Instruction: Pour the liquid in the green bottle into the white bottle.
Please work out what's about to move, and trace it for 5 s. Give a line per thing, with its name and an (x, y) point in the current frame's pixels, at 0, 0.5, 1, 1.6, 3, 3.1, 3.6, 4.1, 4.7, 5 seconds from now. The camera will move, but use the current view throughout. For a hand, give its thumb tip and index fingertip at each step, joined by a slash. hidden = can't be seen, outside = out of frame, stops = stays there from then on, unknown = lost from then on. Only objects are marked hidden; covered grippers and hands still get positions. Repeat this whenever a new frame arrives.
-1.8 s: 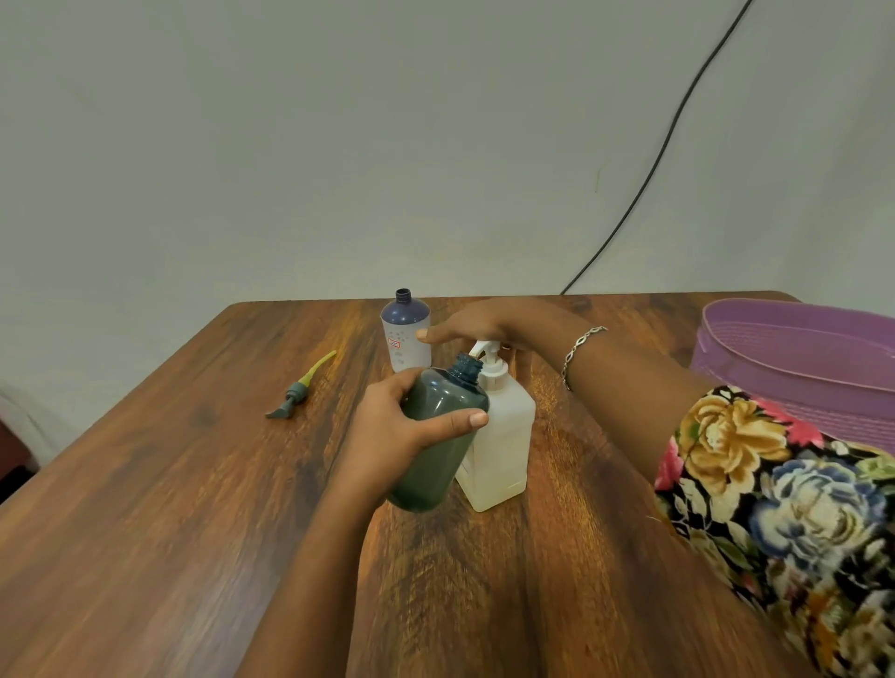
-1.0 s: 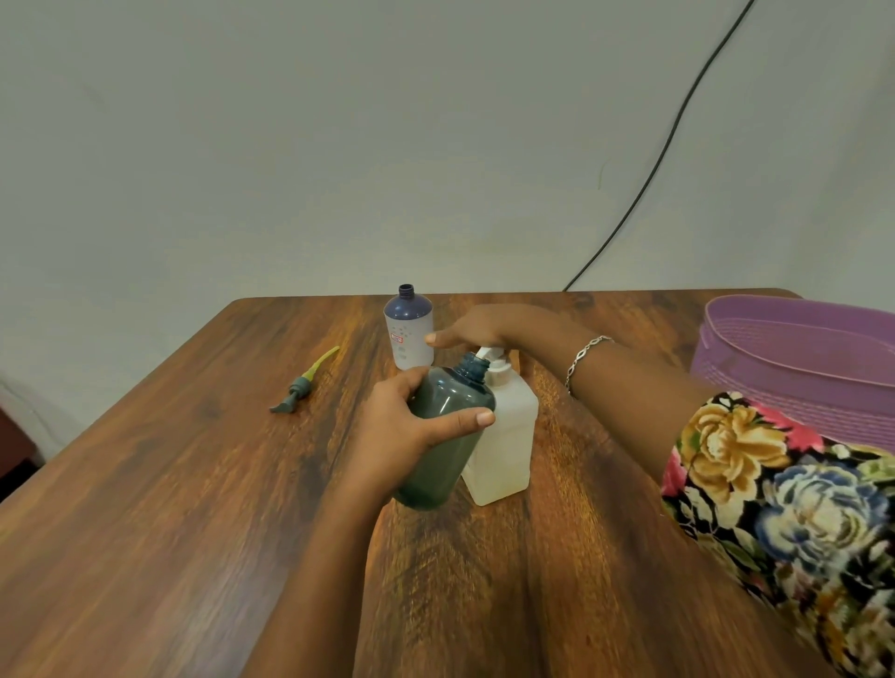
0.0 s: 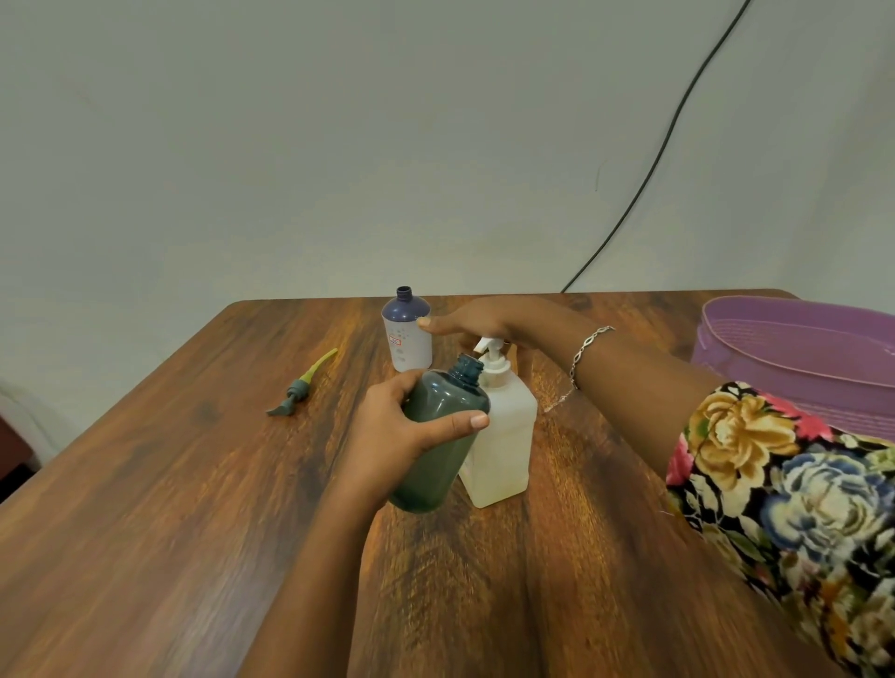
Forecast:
left hand: (481, 420)/(454, 372) (478, 425)/(452, 375) (501, 422)/(451, 376) (501, 420)/(458, 378) (504, 416)/(454, 373) (499, 417)/(455, 374) (502, 417)/(456, 377) (494, 419)/(464, 382) (486, 417)/(457, 372) (496, 406)/(451, 371)
right hand: (418, 318)/(448, 330) (422, 312)/(447, 331) (417, 321)/(449, 337) (423, 316)/(457, 337) (430, 321)/(463, 343) (428, 314)/(469, 337) (424, 321)/(463, 340) (440, 321)/(470, 344) (429, 319)/(465, 343) (426, 302)/(455, 336)

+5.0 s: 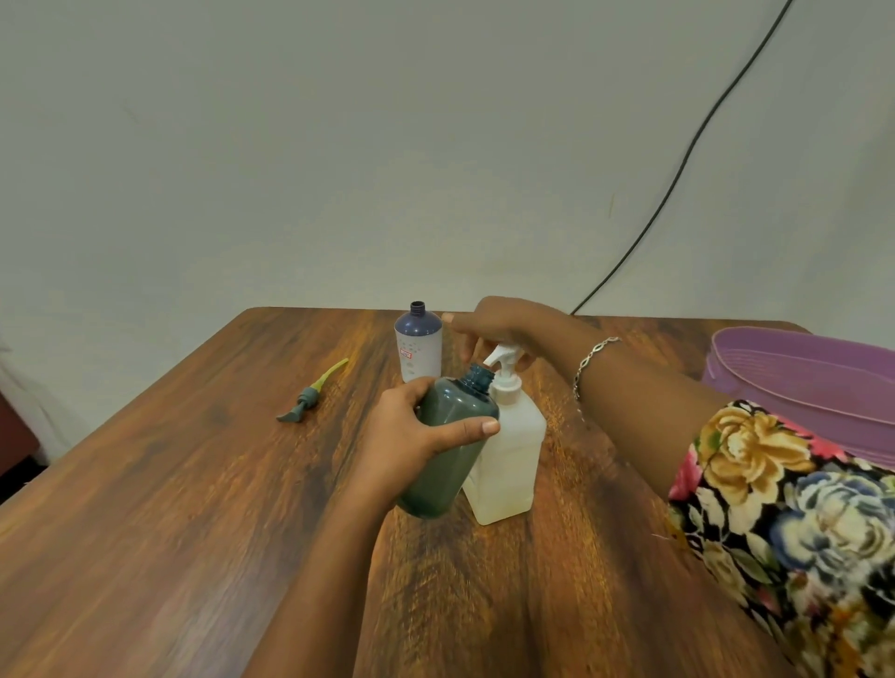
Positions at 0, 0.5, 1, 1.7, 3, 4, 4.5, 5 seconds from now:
left hand: (511, 422)/(467, 385) (508, 423)/(467, 391) (498, 428)/(468, 384) (500, 425)/(471, 391) (491, 439)/(460, 386) (515, 431)/(464, 384) (507, 427)/(469, 377) (514, 422)/(470, 376)
right hand: (445, 316)/(470, 350) (461, 328)/(472, 342) (466, 338)/(476, 340) (457, 337)/(467, 350) (448, 329)/(464, 344) (438, 332)/(471, 348) (449, 304)/(477, 323) (435, 309)/(475, 330)

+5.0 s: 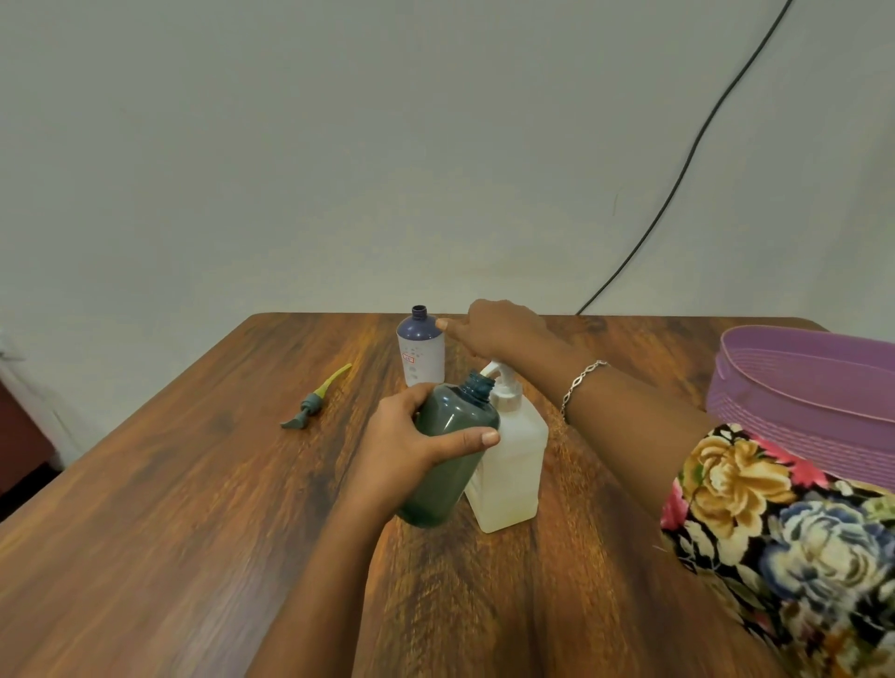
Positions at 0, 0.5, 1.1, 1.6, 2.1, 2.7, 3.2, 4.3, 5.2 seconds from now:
left hand: (510, 436)/(467, 388) (490, 437)/(460, 387) (487, 433)/(455, 386) (495, 442)/(466, 396) (504, 440)/(468, 391) (497, 440)/(467, 399) (504, 443)/(473, 403) (513, 438)/(467, 394) (513, 451)/(463, 399)
right hand: (433, 318)/(474, 339) (435, 318)/(472, 338) (433, 315)/(470, 333) (435, 323)/(474, 344) (457, 323)/(473, 333) (442, 335)/(472, 343) (445, 341)/(474, 347) (433, 336)/(469, 350) (433, 332)/(463, 349)

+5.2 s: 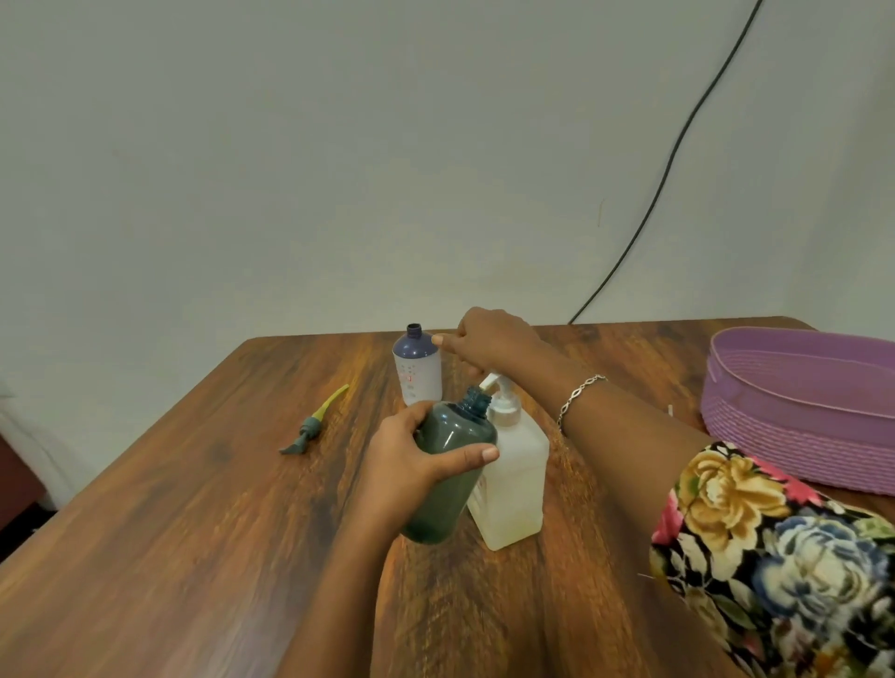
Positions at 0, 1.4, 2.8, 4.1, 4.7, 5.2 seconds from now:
green translucent bottle: (446, 470) (453, 456) (454, 457) (453, 459) (445, 450) (433, 440)
left hand: (515, 449)/(462, 399) (510, 439)/(469, 395) (503, 439)/(471, 400) (504, 440)/(472, 401) (507, 441)/(457, 387) (469, 435)/(436, 379)
right hand: (429, 334)/(460, 350) (435, 323)/(463, 344) (430, 332)/(460, 343) (427, 337)/(464, 350) (436, 295)/(439, 303) (410, 294)/(395, 281)

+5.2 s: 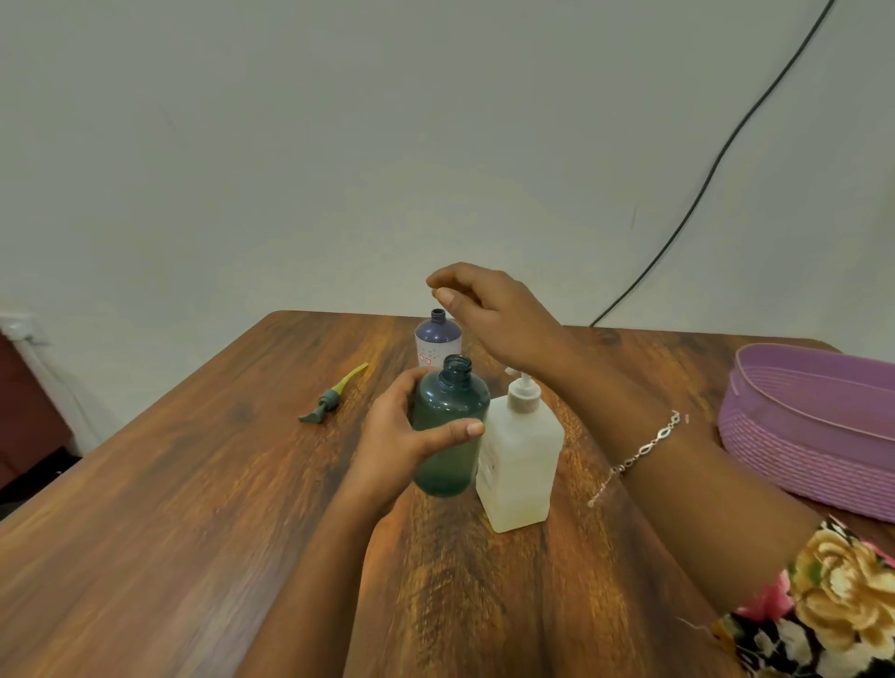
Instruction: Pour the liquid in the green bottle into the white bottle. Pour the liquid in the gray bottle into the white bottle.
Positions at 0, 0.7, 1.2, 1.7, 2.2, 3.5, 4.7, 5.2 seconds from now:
green translucent bottle: (449, 429) (369, 451) (295, 476) (257, 488) stops
gray bottle with dark purple top: (438, 345) (438, 345) (438, 345) (438, 345) (438, 345) (438, 345) (416, 342) (390, 367)
left hand: (486, 426)/(456, 371) (396, 443)/(382, 393) (295, 483)/(305, 424) (253, 496)/(268, 442) (251, 506)/(263, 450) (416, 382)/(381, 352) (440, 353)/(406, 336) (416, 382)/(373, 352)
right hand: (438, 286)/(424, 273) (339, 462)/(373, 386) (273, 516)/(304, 427) (232, 521)/(267, 440) (224, 528)/(262, 449) (403, 402)/(436, 376) (400, 399)/(440, 346) (380, 431)/(416, 362)

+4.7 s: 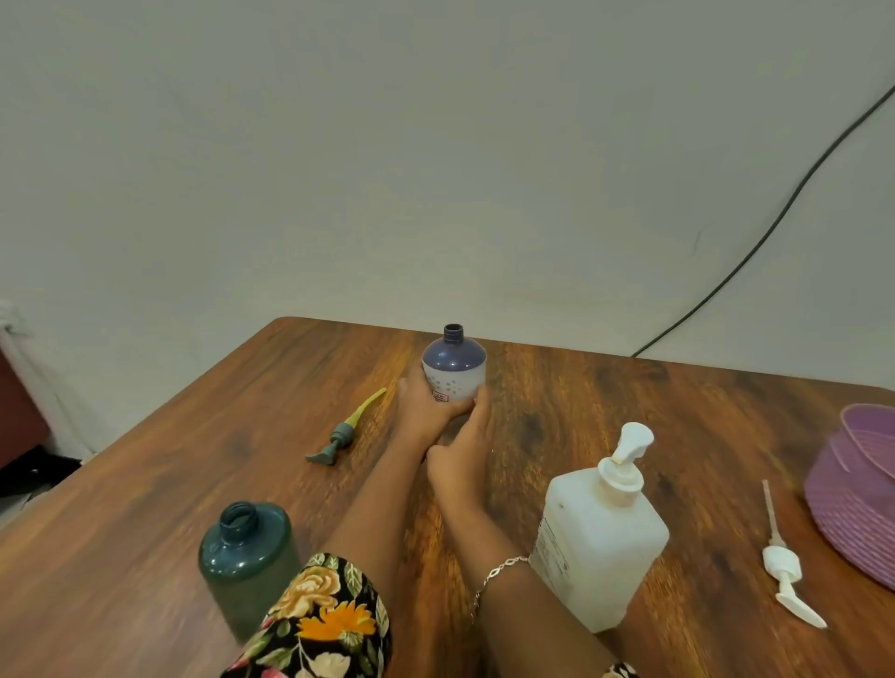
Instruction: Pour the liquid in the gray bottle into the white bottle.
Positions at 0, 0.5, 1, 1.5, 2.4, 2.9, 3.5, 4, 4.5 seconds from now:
gray bottle with dark purple top: (453, 375) (429, 415) (457, 504) (509, 620) (549, 593) (562, 597) (562, 580) (562, 588) (556, 599)
left hand: (488, 396)/(438, 364) (462, 437)/(408, 394) (513, 527)/(429, 450) outside/(491, 516) (614, 647)/(528, 499) (628, 650)/(537, 511) (624, 632)/(551, 509) (622, 639)/(557, 506) (620, 652)/(556, 522)
right hand: (431, 445)/(481, 381) (416, 502)/(461, 410) (623, 597)/(595, 591) (598, 377)/(586, 380) (566, 432)/(554, 444) (548, 433)/(552, 459) (521, 389)/(541, 410) (544, 422)/(550, 424) (544, 449)/(541, 448)

